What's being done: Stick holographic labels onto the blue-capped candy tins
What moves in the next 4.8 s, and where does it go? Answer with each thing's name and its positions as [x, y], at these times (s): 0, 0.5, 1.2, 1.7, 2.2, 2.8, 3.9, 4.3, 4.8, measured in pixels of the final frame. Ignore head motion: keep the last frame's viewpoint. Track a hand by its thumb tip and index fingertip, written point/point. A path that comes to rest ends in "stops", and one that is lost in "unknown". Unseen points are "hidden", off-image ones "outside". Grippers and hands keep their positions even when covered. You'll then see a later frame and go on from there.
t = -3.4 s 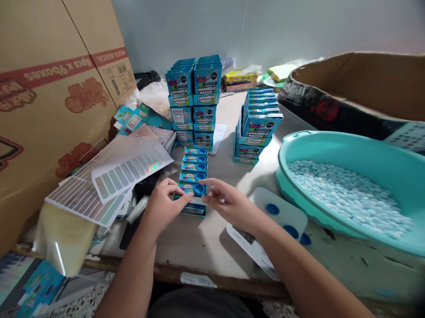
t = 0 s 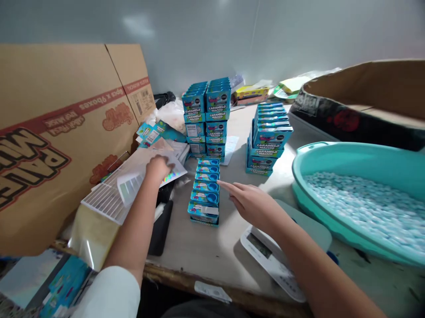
holographic label strip: hidden hidden hidden hidden hidden [165, 168] [160, 166] [183, 172] [213, 192]
left hand: [174, 164]/[169, 159] [173, 166]/[172, 162] [174, 170]/[172, 160] [174, 170]/[175, 164] [174, 170]/[176, 167] [166, 167]/[168, 168] [157, 157]/[154, 162] [179, 163]/[171, 165] [210, 181]/[200, 184]
right hand: [234, 194]/[217, 181] [234, 195]/[218, 186] [229, 196]/[216, 190] [227, 196]/[217, 190] [228, 195]/[217, 192] [228, 196]/[217, 192] [228, 195]/[216, 186] [228, 190]/[219, 179] [220, 194]/[220, 200]

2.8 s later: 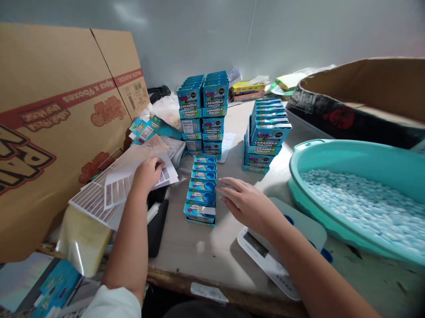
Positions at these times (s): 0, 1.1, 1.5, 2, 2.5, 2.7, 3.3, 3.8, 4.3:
holographic label strip: [159, 166] [154, 164] [178, 172] [210, 192] [212, 191] [211, 192] [211, 196] [212, 190] [211, 194]
left hand: [161, 165]/[162, 166] [151, 155]/[147, 160] [173, 162]/[164, 163] [206, 182]/[196, 184] [204, 185]/[195, 183] [203, 188]/[200, 187] [205, 192]/[206, 184] [203, 185]/[204, 187] [204, 190]/[201, 181]
right hand: [224, 195]/[214, 191] [225, 194]/[212, 185] [225, 190]/[215, 178] [216, 195]/[216, 200] [222, 190]/[220, 188] [220, 190]/[219, 187] [219, 192]/[217, 190] [223, 191]/[217, 194] [221, 191]/[217, 187]

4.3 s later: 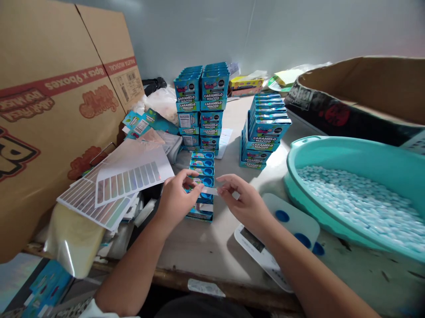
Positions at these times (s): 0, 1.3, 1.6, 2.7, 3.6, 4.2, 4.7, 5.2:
left hand: [202, 186]/[199, 177] [200, 188]/[199, 180] [198, 188]/[199, 171] [199, 192]/[203, 185] [158, 169]/[158, 163] [157, 170]/[156, 167] [157, 171]/[155, 168] [158, 170]/[156, 163]
right hand: [220, 187]/[215, 183] [219, 190]/[213, 180] [218, 191]/[210, 181] [216, 189]/[216, 171] [222, 194]/[212, 176] [219, 193]/[211, 181] [218, 193]/[209, 184] [218, 191]/[212, 174]

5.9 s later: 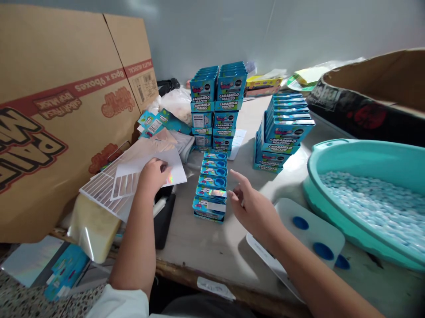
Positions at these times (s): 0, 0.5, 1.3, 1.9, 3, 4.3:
left hand: [169, 167]/[168, 164] [173, 180]/[168, 164] [171, 176]/[166, 171] [173, 174]/[167, 172] [173, 175]/[168, 173] [169, 168]/[167, 162]

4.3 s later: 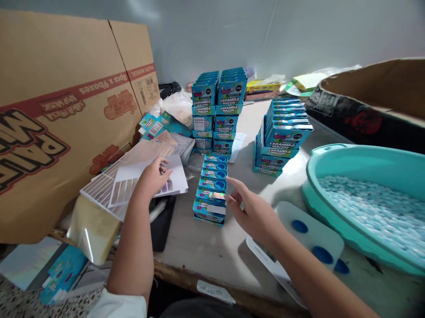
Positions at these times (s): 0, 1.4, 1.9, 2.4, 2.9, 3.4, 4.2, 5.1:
holographic label strip: [163, 168] [168, 165] [169, 155] [184, 168] [220, 184] [227, 185] [221, 187] [227, 181]
left hand: [170, 171]/[168, 164] [174, 186]/[172, 163] [176, 187]/[170, 157] [182, 170]/[168, 140] [206, 186]/[203, 153] [211, 189]/[210, 161] [212, 178]/[211, 174] [219, 179]/[215, 172]
right hand: [229, 195]/[223, 179] [232, 202]/[224, 177] [232, 202]/[224, 177] [241, 197]/[234, 169] [231, 191]/[227, 179] [229, 189]/[231, 194] [231, 187]/[236, 192] [237, 182]/[240, 186]

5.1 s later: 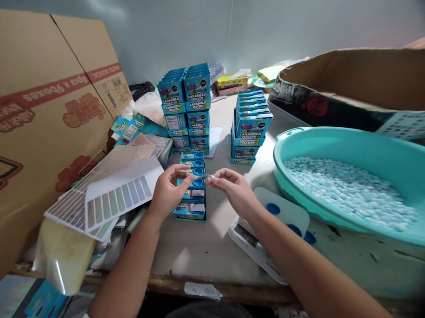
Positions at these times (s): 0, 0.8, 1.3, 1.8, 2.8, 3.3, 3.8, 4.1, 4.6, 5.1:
left hand: [194, 176]/[190, 169] [193, 176]/[189, 169] [194, 177]/[189, 169] [194, 177]/[189, 168] [192, 178]/[193, 172] [189, 178]/[193, 173] [190, 179]/[195, 175] [190, 179]/[195, 178] [191, 179]/[194, 179] [189, 178]/[192, 178]
right hand: [209, 176]/[214, 180] [206, 177]/[216, 181] [210, 178]/[219, 178] [211, 177]/[220, 178] [209, 182]/[215, 182] [207, 183]/[216, 183] [203, 183]/[216, 184] [201, 183]/[210, 183] [208, 185]/[204, 189] [213, 189]/[203, 191]

